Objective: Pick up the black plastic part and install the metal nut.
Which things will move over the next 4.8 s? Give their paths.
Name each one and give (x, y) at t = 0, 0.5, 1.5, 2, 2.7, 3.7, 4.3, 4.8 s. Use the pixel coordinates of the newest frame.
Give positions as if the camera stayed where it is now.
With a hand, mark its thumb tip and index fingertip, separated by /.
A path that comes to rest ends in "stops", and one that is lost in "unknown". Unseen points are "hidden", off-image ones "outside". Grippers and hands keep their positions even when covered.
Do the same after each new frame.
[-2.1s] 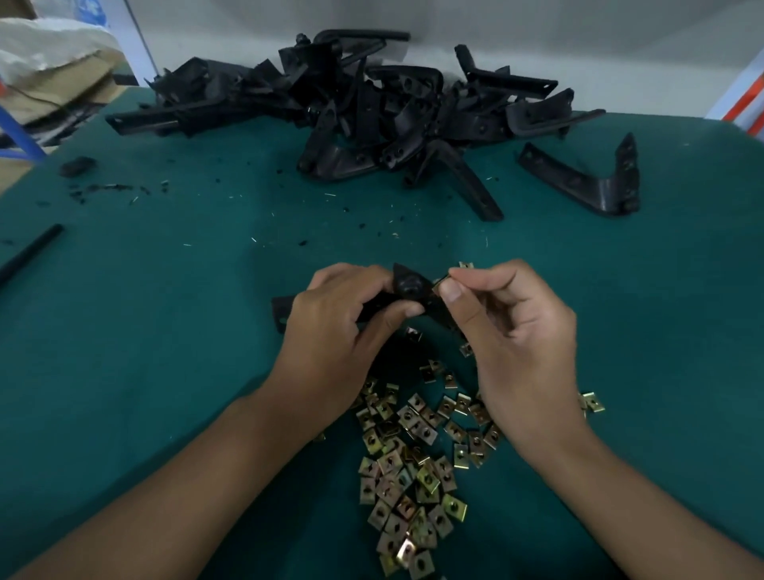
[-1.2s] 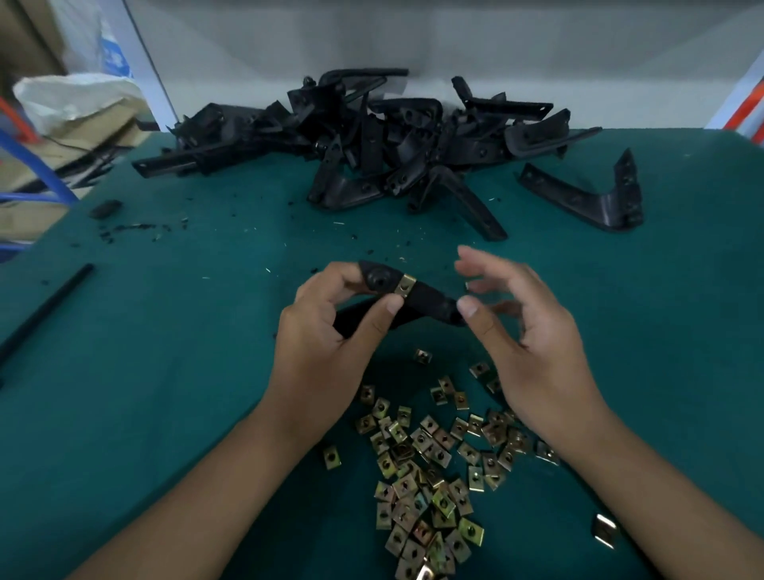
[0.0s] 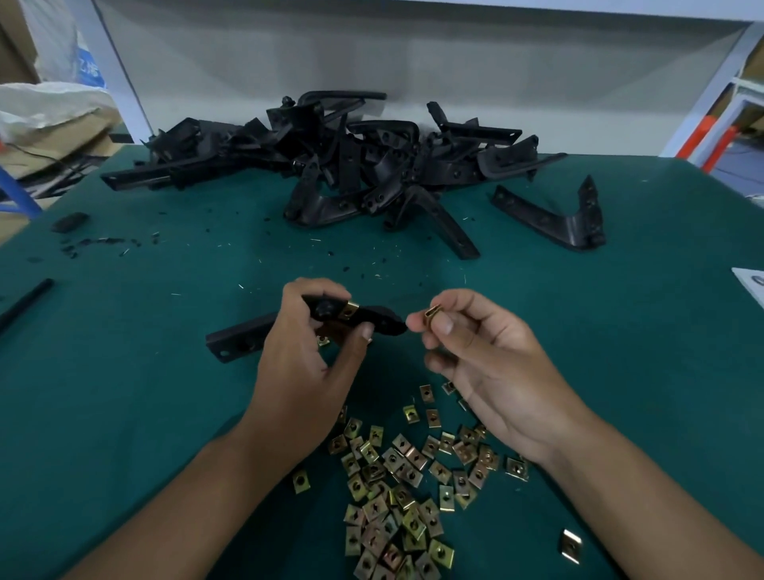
black plastic bracket: (328, 321) (340, 314) (359, 331) (360, 336) (355, 331) (466, 335) outside outside
brass clip nut: (349, 311) (358, 312) (368, 319) (374, 325) (367, 316) (416, 269) outside outside
brass clip nut: (432, 316) (430, 316) (426, 318) (418, 330) (404, 333) (551, 269) hidden hidden
left hand: (371, 329)/(349, 296) (371, 323)/(355, 300) (398, 348)/(372, 309) (400, 354)/(373, 306) (394, 343)/(362, 302) (459, 310)/(457, 261) unknown
right hand: (439, 327)/(433, 309) (449, 312)/(442, 305) (432, 321)/(430, 308) (423, 335)/(421, 326) (414, 341)/(404, 316) (557, 319)/(545, 318) unknown

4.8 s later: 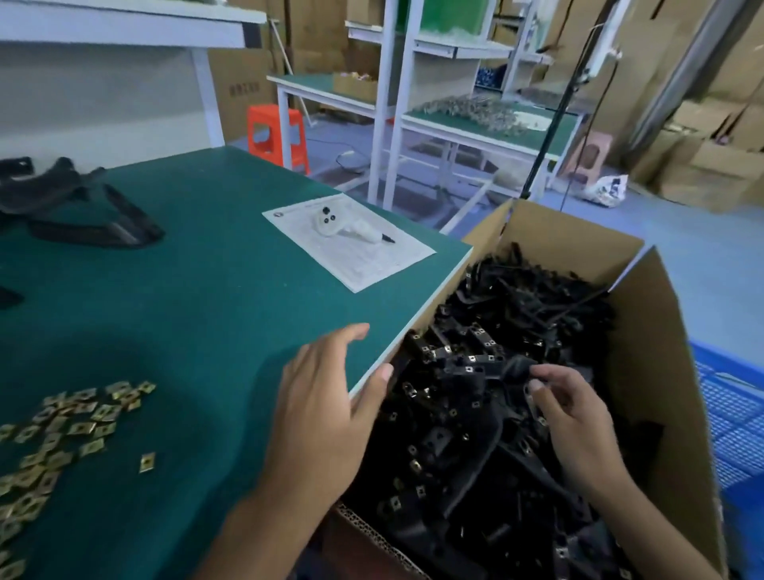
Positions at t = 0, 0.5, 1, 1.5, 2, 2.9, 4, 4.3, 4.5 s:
left hand: (387, 366)/(371, 328) outside outside outside outside outside outside outside outside
right hand: (528, 381)/(522, 371) (125, 455)/(106, 414) outside outside outside outside outside outside outside

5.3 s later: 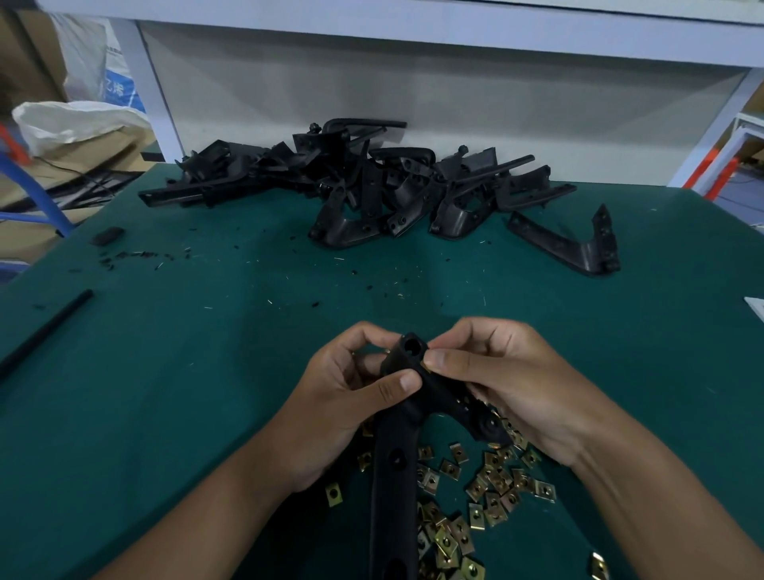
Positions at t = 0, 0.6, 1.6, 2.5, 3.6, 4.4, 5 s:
black plastic bracket: (399, 433) (383, 416) (356, 408) (371, 426) (368, 434) (365, 445) (367, 442)
brass clip nut: (416, 341) (403, 338) (376, 330) (393, 343) (398, 347) (409, 359) (412, 358)
brass clip nut: hidden hidden (455, 348) (442, 365) (444, 373) (447, 397) (438, 404)
left hand: (418, 376)/(409, 354) (392, 351)/(396, 332) (404, 393)/(401, 327) (430, 396)/(424, 371) (432, 403)/(428, 373) (431, 417)/(428, 376) (432, 413)/(416, 368)
right hand: (432, 362)/(430, 361) (467, 404)/(461, 371) (453, 358)/(445, 335) (456, 363)/(448, 333) (447, 362)/(453, 334) (447, 398)/(449, 352) (441, 405)/(435, 377)

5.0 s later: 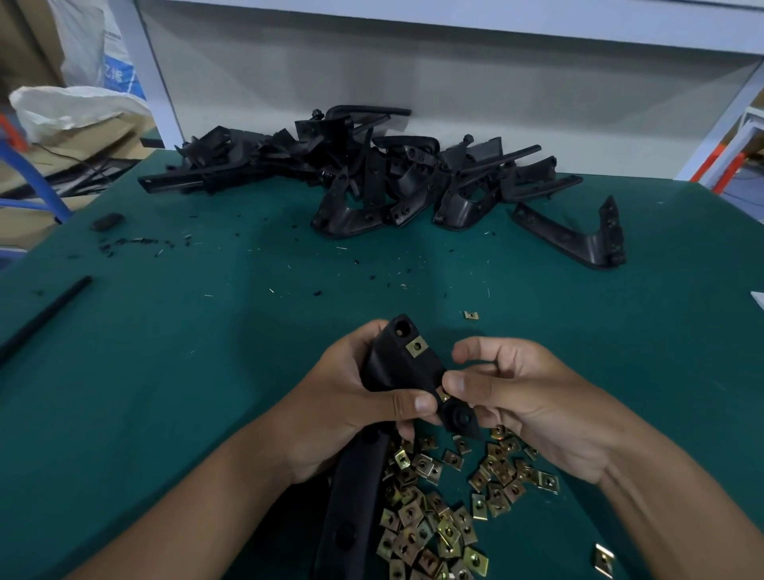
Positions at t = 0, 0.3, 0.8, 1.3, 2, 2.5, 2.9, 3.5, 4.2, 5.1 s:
black plastic bracket: (370, 431) (368, 409) (413, 379) (525, 401) hidden hidden hidden hidden hidden hidden
black plastic bracket: (344, 221) (344, 221) (344, 221) (344, 221) (344, 221) (344, 221) (344, 221) (344, 221) (433, 267) (359, 338)
brass clip nut: (417, 347) (389, 316) (388, 297) (469, 291) outside hidden hidden hidden hidden hidden
brass clip nut: (443, 393) (427, 347) (437, 306) (540, 296) outside hidden hidden hidden hidden hidden
left hand: (436, 402)/(421, 357) (423, 368)/(410, 337) (395, 323)/(395, 303) (463, 343)/(433, 340) outside (688, 469)/(657, 446) (333, 320)/(335, 324) (327, 309)/(329, 313) (319, 293)/(326, 290) (348, 293)/(352, 313)
right hand: (446, 394)/(440, 366) (452, 341)/(433, 352) (482, 324)/(456, 304) (611, 308)/(565, 281) unknown

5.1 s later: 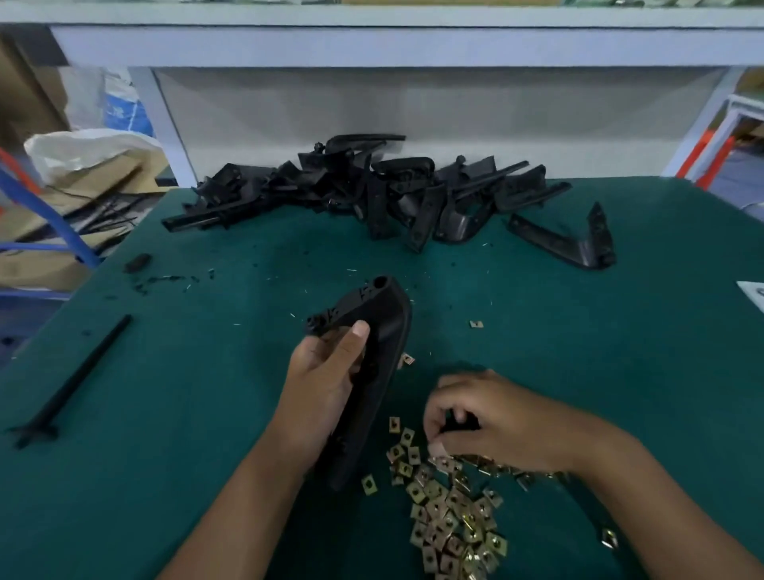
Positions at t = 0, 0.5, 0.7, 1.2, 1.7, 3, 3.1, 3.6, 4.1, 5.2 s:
black plastic bracket: (380, 359) (392, 377) (407, 396) (419, 432) (429, 442) (426, 440) (425, 439) (398, 404) (408, 408) (405, 441)
brass clip nut: hidden (465, 321) (471, 320) (459, 331) (436, 364) (433, 378) (431, 375) (370, 337) (383, 345) (402, 376)
brass clip nut: hidden hidden hidden hidden hidden hidden hidden (468, 403) hidden (456, 349)
left hand: (367, 322)/(369, 335) (378, 328)/(363, 389) (412, 354)/(424, 370) (442, 377)/(460, 381) (454, 397)/(422, 430) (449, 392)/(444, 386) (448, 388)/(446, 380) (407, 350)/(421, 341) (422, 355)/(432, 342) (454, 404)/(454, 395)
right hand: (424, 450)/(430, 446) (468, 316)/(450, 319) (479, 313)/(463, 310) (465, 331)/(447, 317) (442, 364)/(434, 356) (446, 365)/(431, 369) (449, 358)/(428, 360) (463, 419)/(457, 399) (464, 370)/(456, 376) (464, 354)/(444, 334)

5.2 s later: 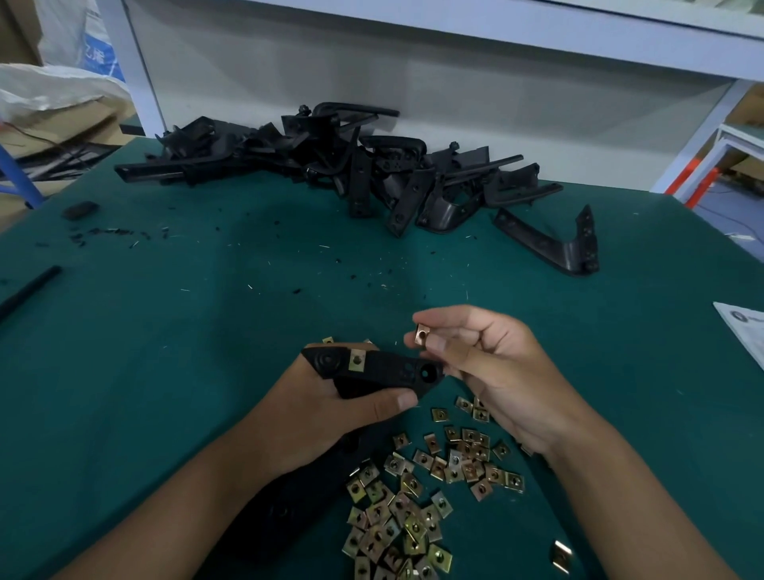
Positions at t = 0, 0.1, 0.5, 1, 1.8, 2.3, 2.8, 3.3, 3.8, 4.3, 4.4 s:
black plastic bracket: (352, 433) (353, 434) (356, 440) (359, 439) (357, 441) (359, 440) (354, 429) (358, 417) (361, 411) (373, 399) (377, 397)
brass clip nut: (357, 360) (357, 359) (364, 365) (364, 365) (366, 364) (366, 361) (351, 349) (350, 336) (351, 340) (361, 327) (361, 325)
brass clip nut: (421, 336) (421, 339) (415, 352) (416, 357) (416, 362) (411, 366) (400, 356) (399, 335) (401, 340) (408, 323) (409, 320)
left hand: (411, 396)/(413, 387) (410, 393)/(415, 381) (414, 402)/(422, 383) (414, 402)/(423, 384) (412, 399)/(425, 384) (413, 394)/(419, 384) (404, 375)/(395, 372) (393, 364)/(396, 337) (389, 360)/(397, 341) (371, 344)/(368, 314) (372, 346)/(369, 307)
right hand: (430, 341)/(411, 319) (428, 339)/(411, 320) (421, 344)/(406, 333) (427, 347)/(406, 341) (421, 358)/(409, 354) (412, 363)/(407, 364) (401, 364)/(393, 348) (415, 358)/(403, 323) (411, 350)/(399, 326) (421, 330)/(410, 307) (424, 327)/(410, 305)

